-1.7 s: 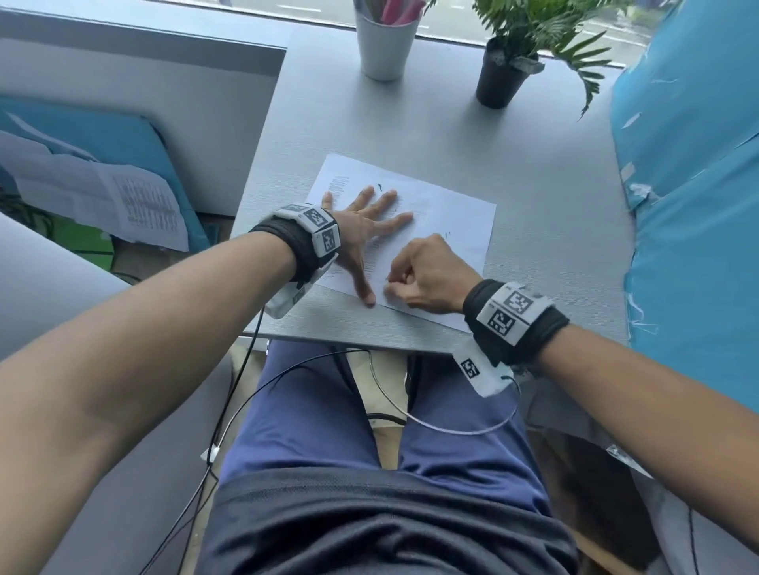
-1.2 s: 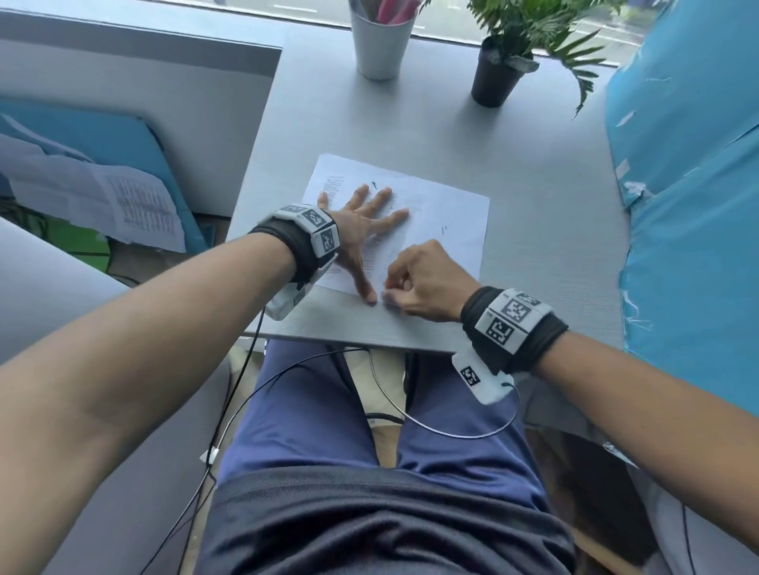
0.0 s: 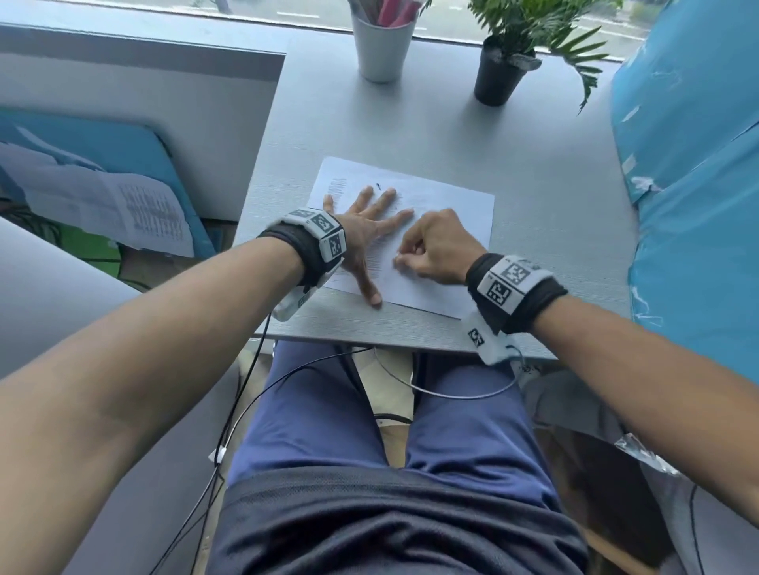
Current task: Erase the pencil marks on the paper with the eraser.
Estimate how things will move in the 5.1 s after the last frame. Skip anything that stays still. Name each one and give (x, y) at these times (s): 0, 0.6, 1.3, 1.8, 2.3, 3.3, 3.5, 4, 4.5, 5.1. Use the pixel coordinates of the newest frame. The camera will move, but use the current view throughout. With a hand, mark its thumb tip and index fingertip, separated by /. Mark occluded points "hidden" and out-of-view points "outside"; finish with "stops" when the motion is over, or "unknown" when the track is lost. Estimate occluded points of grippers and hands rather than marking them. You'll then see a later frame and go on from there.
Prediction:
white paper sheet: (395, 237) (395, 237) (395, 237) (395, 237) (395, 237) (396, 241) (396, 240) (403, 251) (412, 266) (412, 268)
small white eraser: (397, 266) (395, 262) (390, 269) (415, 220) (393, 256) (408, 250) (410, 237) (435, 226) (434, 226) (403, 276)
left hand: (378, 310)/(408, 209) (379, 311)/(406, 209) (379, 309)/(407, 208) (382, 300)/(406, 206) (383, 304)/(407, 204) (379, 306)/(409, 205) (378, 308)/(410, 208) (388, 304)/(416, 219) (391, 314)/(418, 208) (394, 315)/(422, 210)
right hand: (395, 262)/(399, 263) (395, 259)/(396, 260) (395, 268)/(396, 271) (420, 220)/(417, 221) (401, 257)/(397, 260) (415, 250)/(415, 250) (414, 238)/(417, 238) (437, 229)/(439, 226) (434, 227)/(438, 226) (404, 280)/(407, 281)

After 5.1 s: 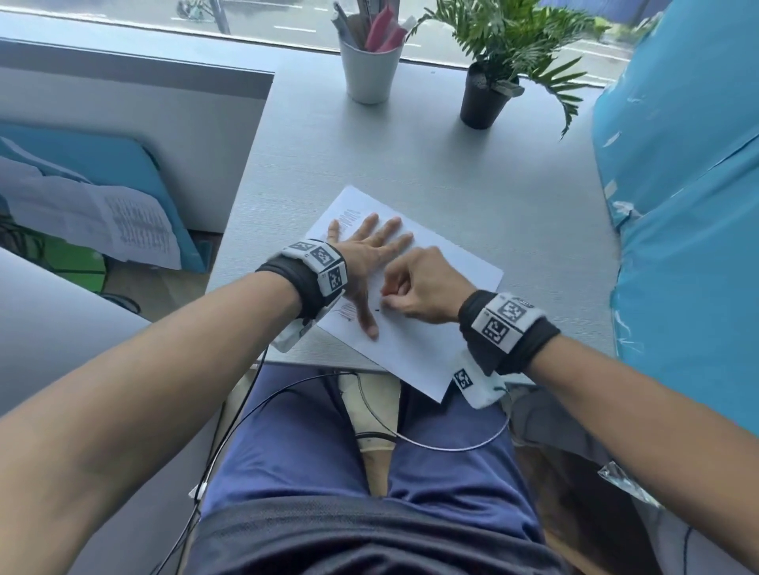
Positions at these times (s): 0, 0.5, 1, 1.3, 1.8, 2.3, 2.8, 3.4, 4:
small white eraser: (385, 300) (394, 290) (421, 246) (399, 293) (416, 263) (429, 241) (434, 236) (417, 270) (418, 270)
right hand: (387, 303)/(389, 305) (398, 290)/(405, 288) (420, 247)/(424, 247) (404, 293)/(409, 290) (419, 264)/(423, 261) (429, 244)/(434, 242) (437, 236)/(440, 234) (419, 270)/(421, 268) (423, 272)/(425, 269)

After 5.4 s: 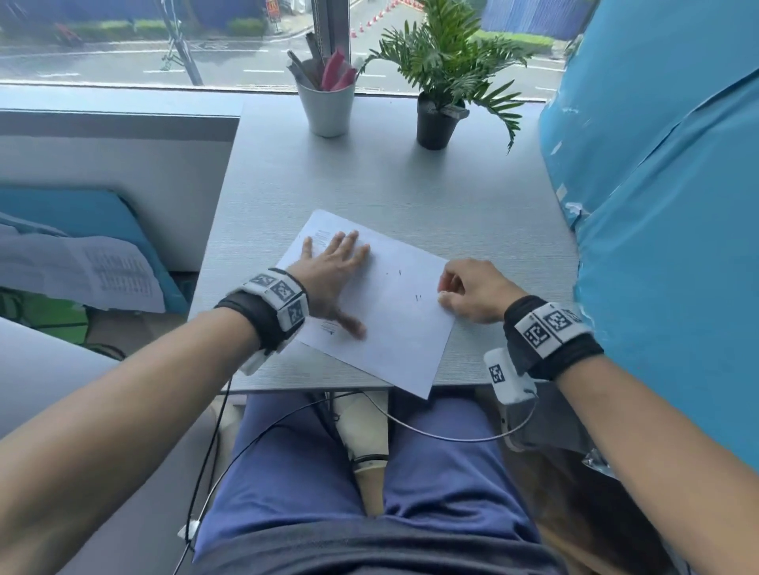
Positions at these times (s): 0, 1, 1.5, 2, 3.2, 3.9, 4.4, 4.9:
small white eraser: (441, 295) (439, 291) (438, 289) (437, 287) (365, 269) (350, 336) (348, 336) (349, 304)
left hand: (365, 337)/(369, 244) (403, 277)/(403, 228) (359, 294)/(347, 242) (363, 321)/(358, 260) (339, 356)/(359, 248) stops
right hand: (442, 297)/(443, 294) (440, 292)/(440, 291) (439, 291)/(436, 289) (439, 293)/(435, 289) (366, 270)/(364, 264) (354, 335)/(352, 333) (353, 338)/(353, 334) (351, 304)/(352, 299)

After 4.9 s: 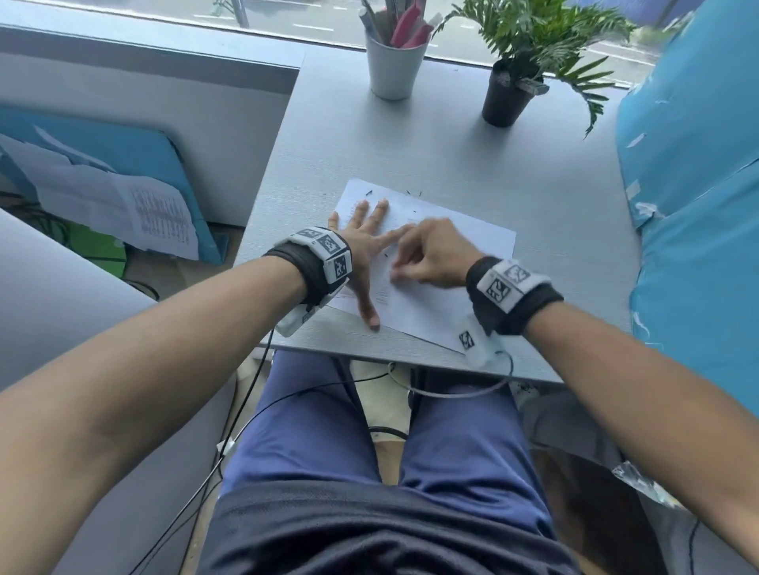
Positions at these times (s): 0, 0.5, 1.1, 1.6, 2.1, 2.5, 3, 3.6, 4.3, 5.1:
small white eraser: (394, 276) (399, 250) (396, 267) (389, 293) (383, 312) (382, 302) (378, 314) (387, 263) (387, 310) (446, 260)
left hand: (377, 329)/(407, 221) (376, 329)/(407, 223) (378, 329)/(397, 214) (380, 328)/(399, 213) (380, 330)/(397, 213) (381, 328)/(397, 212) (379, 329)/(397, 213) (380, 333)/(398, 214) (378, 335)/(399, 216) (388, 241)/(387, 192)
right hand: (397, 276)/(398, 272) (402, 251)/(406, 247) (400, 269)/(401, 268) (393, 293)/(394, 292) (387, 313)/(389, 309) (387, 300)/(388, 297) (383, 316)/(387, 313) (394, 267)/(394, 267) (391, 305)/(392, 302) (447, 259)/(451, 258)

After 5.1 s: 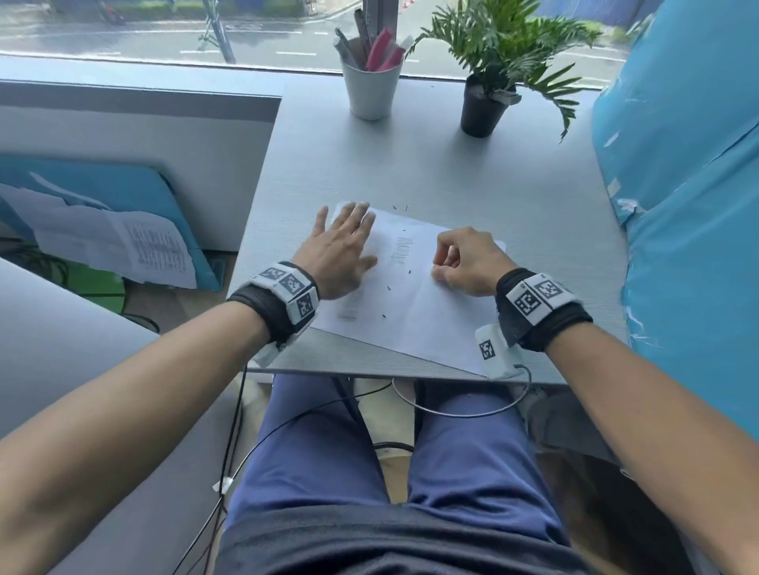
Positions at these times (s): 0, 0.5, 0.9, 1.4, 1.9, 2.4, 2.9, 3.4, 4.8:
small white eraser: (435, 272) (435, 272) (435, 273) (392, 249) (393, 254) (388, 265) (386, 295) (385, 287) (399, 247)
left hand: (377, 257)/(372, 209) (367, 300)/(372, 248) (380, 308)/(390, 255) (387, 318)/(386, 223) (386, 332)/(384, 224) (384, 334)/(385, 224) (383, 335)/(388, 226) (380, 338)/(386, 228) (392, 310)/(396, 217)
right hand: (437, 270)/(441, 268) (437, 270)/(441, 269) (438, 272)/(441, 270) (393, 250)/(394, 247) (397, 251)/(395, 250) (394, 265)/(393, 265) (389, 293)/(392, 291) (390, 288)/(397, 285) (401, 248)/(406, 244)

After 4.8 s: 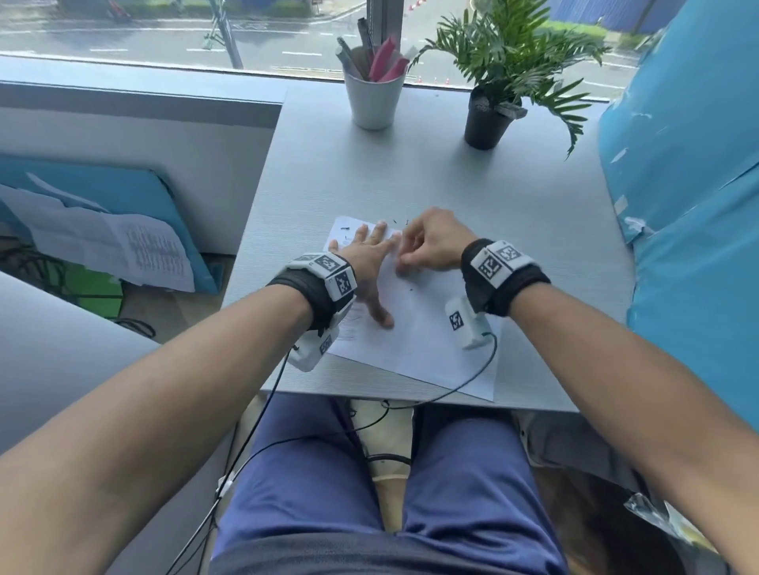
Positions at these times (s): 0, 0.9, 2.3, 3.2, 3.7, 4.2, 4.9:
small white eraser: (398, 264) (401, 313) (409, 259) (415, 235) (458, 280) (458, 280) (453, 272)
left hand: (390, 329)/(396, 232) (390, 329)/(394, 231) (386, 334)/(402, 233) (385, 335)/(402, 234) (392, 318)/(382, 234) (399, 318)/(424, 270) (413, 331)/(401, 232)
right hand: (401, 265)/(407, 261) (405, 313)/(408, 311) (412, 260)/(416, 259) (415, 239)/(420, 234) (457, 281)/(464, 277) (462, 282)/(464, 279) (459, 267)/(456, 268)

